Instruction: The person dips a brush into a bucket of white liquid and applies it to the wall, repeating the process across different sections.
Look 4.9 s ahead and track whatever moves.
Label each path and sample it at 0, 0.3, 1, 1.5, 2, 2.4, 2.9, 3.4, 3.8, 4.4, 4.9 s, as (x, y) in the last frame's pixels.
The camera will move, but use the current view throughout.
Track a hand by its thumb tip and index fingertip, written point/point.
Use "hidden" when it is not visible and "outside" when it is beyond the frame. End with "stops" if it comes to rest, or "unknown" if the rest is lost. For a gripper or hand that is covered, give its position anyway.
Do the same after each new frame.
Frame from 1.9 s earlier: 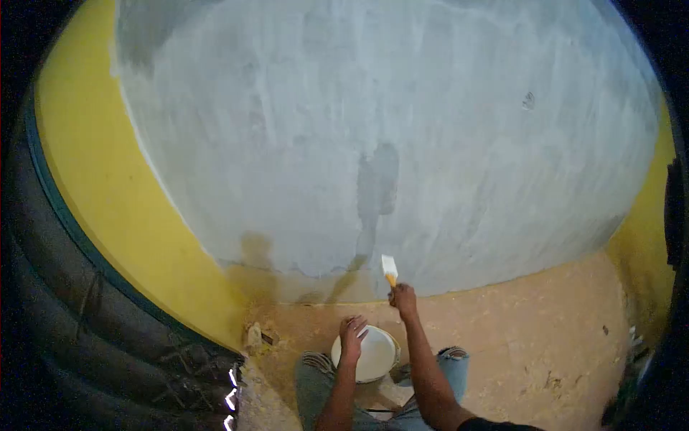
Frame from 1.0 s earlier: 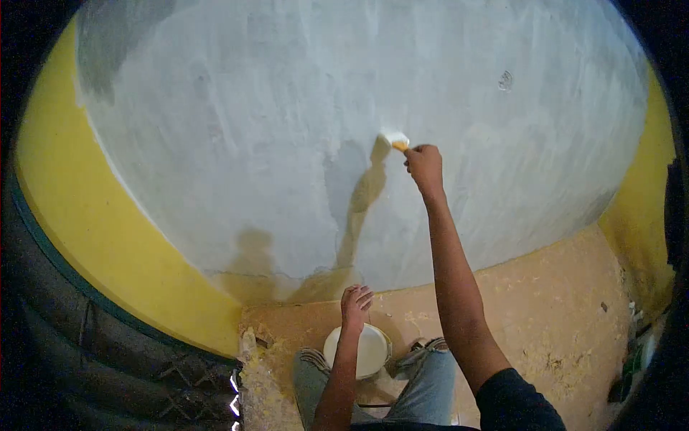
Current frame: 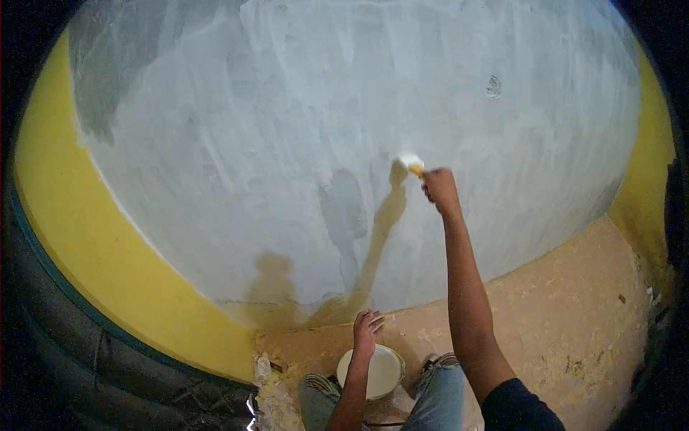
paintbrush with yellow handle: (417, 169) (417, 163) (416, 196) (416, 190) (412, 231) (390, 150) (380, 240) (369, 185) (373, 206) (384, 198) (390, 223)
right hand: (423, 177)/(425, 188) (423, 174)/(418, 178) (419, 201)/(421, 210) (420, 200)/(414, 204) (416, 235)/(416, 242) (397, 160)/(390, 171) (383, 246)/(383, 255) (371, 188)/(368, 198) (377, 214)/(373, 222) (390, 194)/(387, 207) (394, 227)/(391, 235)

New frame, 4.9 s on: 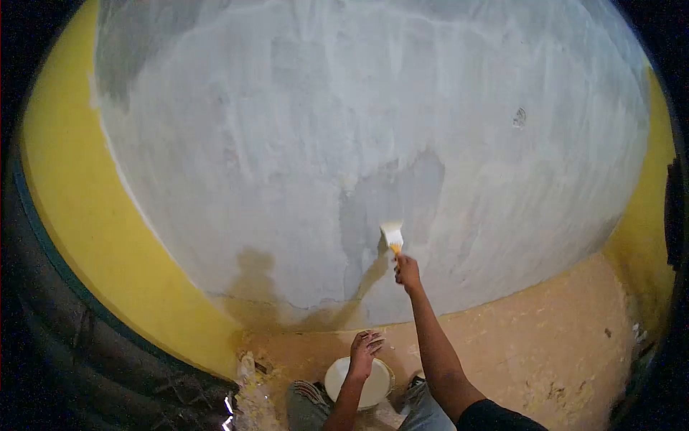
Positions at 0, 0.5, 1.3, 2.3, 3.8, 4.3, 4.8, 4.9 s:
paintbrush with yellow handle: (396, 247) (421, 274) (454, 190) (442, 199) (413, 266) (386, 247) (387, 268) (388, 281)
left hand: (371, 336)/(373, 332) (386, 336)/(387, 333) (398, 333)/(399, 330) (396, 337)/(398, 334) (391, 331)/(392, 329) (380, 341)/(382, 338) (367, 339)/(368, 337) (368, 339)/(369, 337)
right hand: (399, 252)/(396, 259) (424, 273)/(419, 283) (459, 200)/(450, 209) (447, 208)/(437, 214) (416, 272)/(409, 275) (390, 251)/(384, 258) (390, 276)/(385, 281) (390, 288)/(385, 294)

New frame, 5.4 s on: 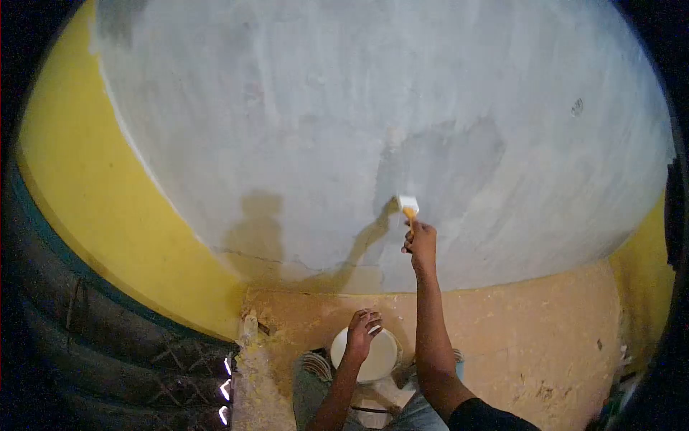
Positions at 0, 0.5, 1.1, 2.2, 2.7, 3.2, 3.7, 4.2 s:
paintbrush with yellow handle: (409, 212) (404, 244) (421, 224) (438, 222) (424, 256) (445, 222) (436, 247) (457, 217)
left hand: (368, 317)/(369, 312) (378, 312)/(380, 309) (383, 314)/(385, 311) (395, 312)/(397, 309) stops
right hand: (415, 219)/(405, 227) (406, 251)/(401, 256) (425, 230)/(417, 239) (442, 229)/(435, 238) (428, 262)/(422, 269) (449, 228)/(444, 236) (438, 255)/(432, 261) (463, 222)/(455, 233)

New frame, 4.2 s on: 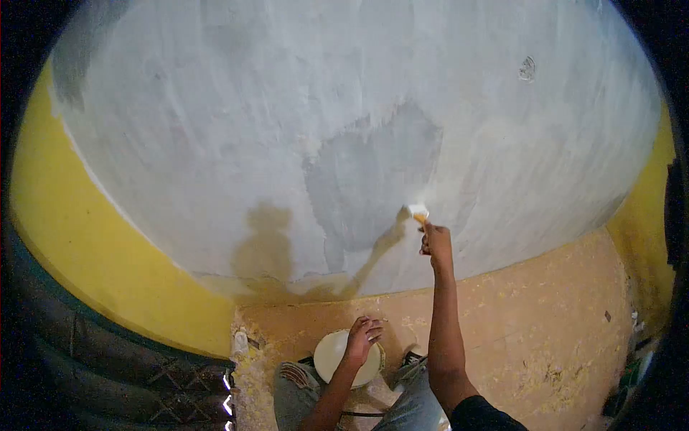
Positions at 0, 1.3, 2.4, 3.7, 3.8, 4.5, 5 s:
paintbrush with yellow handle: (420, 218) (412, 230) (373, 309) (369, 316) (369, 318) (371, 315) (399, 354)
black stool: (363, 416) (363, 416) (363, 416) (383, 405) (384, 405) (402, 414) (412, 419)
left hand: (370, 323)/(372, 319) (371, 325)/(373, 321) (350, 348)/(351, 343) (382, 343)/(382, 336) (380, 346)/(381, 338) (380, 338)/(382, 333) (408, 372)/(410, 367)
right hand: (426, 223)/(420, 234) (416, 235)/(410, 243) (377, 319)/(367, 321) (373, 384)/(374, 382) (374, 395)/(373, 396) (377, 376)/(374, 379) (418, 366)/(410, 370)

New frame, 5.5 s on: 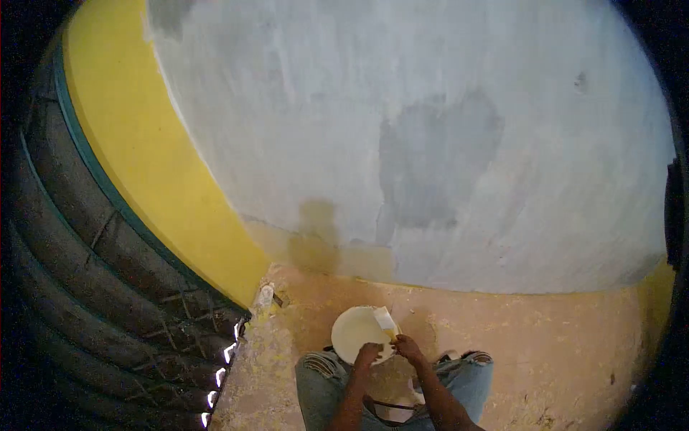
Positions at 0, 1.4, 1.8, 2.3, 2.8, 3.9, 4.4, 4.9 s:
paintbrush with yellow handle: (390, 331) (399, 328) (428, 322) (454, 322) (460, 329) (464, 335) (483, 332) (475, 333)
white paint bucket: (364, 335) (377, 333) (405, 330) (432, 326) (438, 331) (445, 337) stops
left hand: (381, 345)/(383, 345) (353, 344)/(346, 340) (380, 343)/(370, 341) (410, 334)/(405, 333) (411, 338)/(405, 334) (438, 337)/(434, 332) (472, 332)/(468, 332) (456, 324)/(454, 322)
right hand: (392, 341)/(391, 342) (399, 335)/(401, 336) (430, 328)/(431, 329) (454, 327)/(454, 329) (460, 332)/(461, 333) (466, 342)/(467, 343) (485, 343)/(485, 340) (486, 336)/(485, 336)

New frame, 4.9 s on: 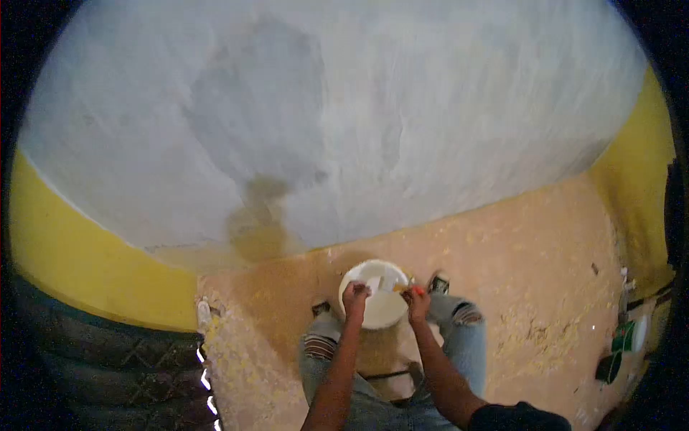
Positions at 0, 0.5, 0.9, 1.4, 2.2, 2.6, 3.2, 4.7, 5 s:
paintbrush with yellow handle: (397, 288) (370, 289) (363, 291) (369, 287) (367, 290) (368, 290) (362, 290) (373, 291) (367, 297)
left hand: (365, 287)/(362, 285) (348, 297)/(340, 289) (351, 302)/(339, 292) stops
right hand: (411, 287)/(410, 287) (376, 289)/(376, 288) (366, 292)/(367, 290) (373, 285)/(374, 289) (374, 288)/(373, 288) (375, 289)/(373, 289) (366, 287)/(365, 287) (374, 287)/(377, 291) (372, 291)/(372, 294)

